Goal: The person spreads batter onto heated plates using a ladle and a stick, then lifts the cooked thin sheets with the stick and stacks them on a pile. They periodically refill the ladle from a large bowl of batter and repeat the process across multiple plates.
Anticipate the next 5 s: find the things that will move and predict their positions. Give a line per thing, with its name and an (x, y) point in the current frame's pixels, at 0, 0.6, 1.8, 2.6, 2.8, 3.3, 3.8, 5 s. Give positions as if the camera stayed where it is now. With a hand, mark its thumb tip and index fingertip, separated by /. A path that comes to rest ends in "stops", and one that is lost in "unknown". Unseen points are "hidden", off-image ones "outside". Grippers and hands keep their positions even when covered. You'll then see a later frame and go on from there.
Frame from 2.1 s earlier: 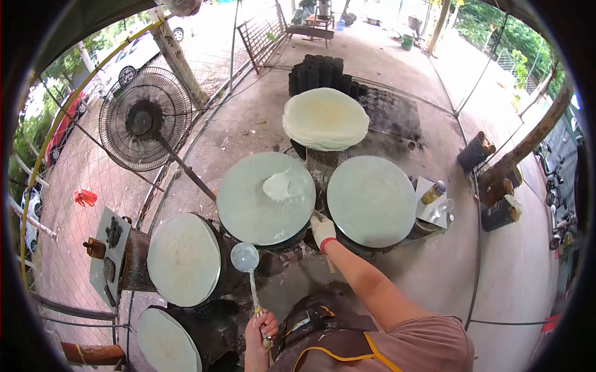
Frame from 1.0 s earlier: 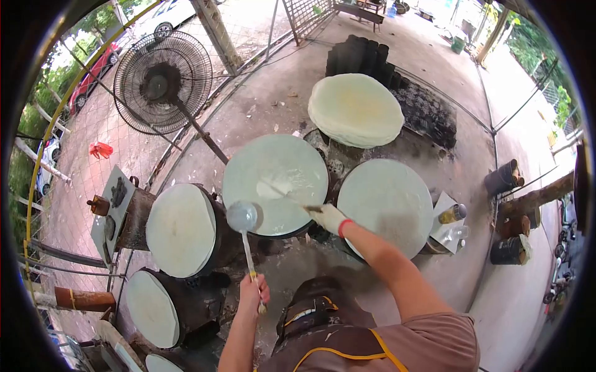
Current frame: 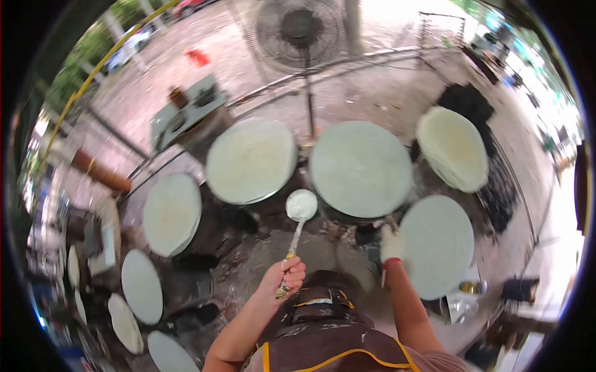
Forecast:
long-handled metal ladle: (296, 234) (156, 257) (146, 222) (176, 210) (209, 201) (277, 176) (232, 219) outside
long flat spreading stick with wooden handle: (388, 237) (204, 183) (292, 154) (320, 113) (428, 66) (442, 146) (426, 142) outside
thin round cooked sheet: (171, 214) (171, 214) (251, 162) (266, 144) (402, 133) (457, 141) (451, 146) (451, 146)
thin round cooked sheet: (250, 161) (250, 161) (252, 164) (265, 146) (397, 129) hidden hidden hidden
left hand: (295, 258)/(288, 266) (165, 277)/(165, 276) (146, 243)/(145, 248) (176, 231)/(174, 235) (209, 224)/(205, 234) (275, 209)/(270, 220) (244, 250)/(242, 258) outside
right hand: (386, 223)/(384, 219) (204, 197)/(212, 195) (281, 150)/(293, 149) (304, 125)/(308, 125) (421, 93)/(428, 95) (450, 151)/(450, 151) (424, 146)/(431, 146) outside

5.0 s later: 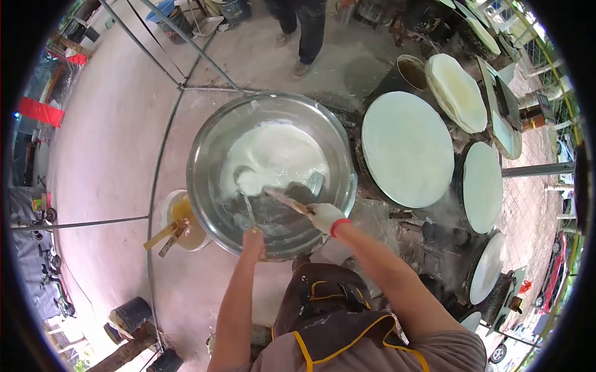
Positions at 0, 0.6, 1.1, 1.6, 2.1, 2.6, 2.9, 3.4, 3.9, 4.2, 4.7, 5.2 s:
long-handled metal ladle: (249, 205) (258, 198) (127, 187) (119, 283) (229, 263) (281, 263) (380, 271) (480, 339) (471, 370) (475, 367) (461, 350) (472, 340)
long flat spreading stick with wooden handle: (298, 206) (306, 191) (385, 140) (388, 192) (365, 206) (367, 244) (422, 266) (467, 349) (455, 371) (447, 368) (439, 364) (454, 355)
left hand: (259, 233)/(260, 234) (264, 231)/(262, 240) (175, 273)/(186, 306) (159, 345)/(173, 356) (241, 302)/(235, 315) (283, 306)/(275, 317) (363, 303)/(355, 312) (461, 354)/(458, 357) (469, 369)/(471, 367) (470, 366)/(471, 365) (462, 342)/(464, 341) (475, 331)/(475, 330)
right hand: (312, 214)/(309, 212) (326, 208)/(324, 197) (438, 243)/(410, 198) (438, 268)/(417, 223) (397, 254)/(383, 222) (394, 283)/(389, 266) (423, 300)/(421, 285) (454, 365)/(460, 357) outside outside (438, 361)/(434, 362) (453, 354)/(449, 352)

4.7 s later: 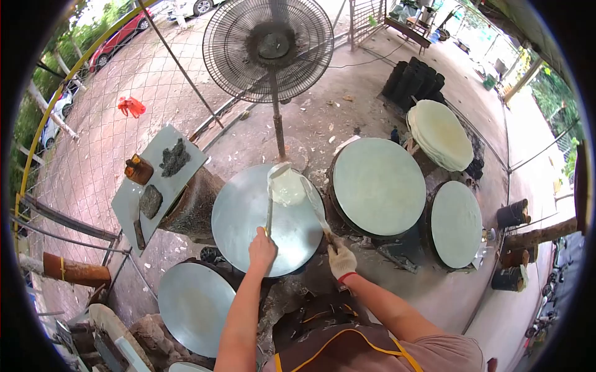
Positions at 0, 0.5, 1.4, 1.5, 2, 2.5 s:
long-handled metal ladle: (270, 209) (242, 207) (219, 241) (219, 244) (205, 261) (212, 281)
long flat spreading stick with wooden handle: (321, 219) (289, 216) (270, 213) (264, 219) (296, 203) (265, 224)
left hand: (268, 239)/(262, 234) (236, 236)/(235, 233) (212, 281)/(207, 262) (214, 286)/(208, 267) (228, 300)/(223, 295) (242, 302)/(237, 299)
right hand: (326, 244)/(329, 234) (294, 233)/(297, 231) (277, 227)/(278, 222) (278, 233)/(277, 232) (296, 211)/(295, 206) (275, 224)/(274, 224)

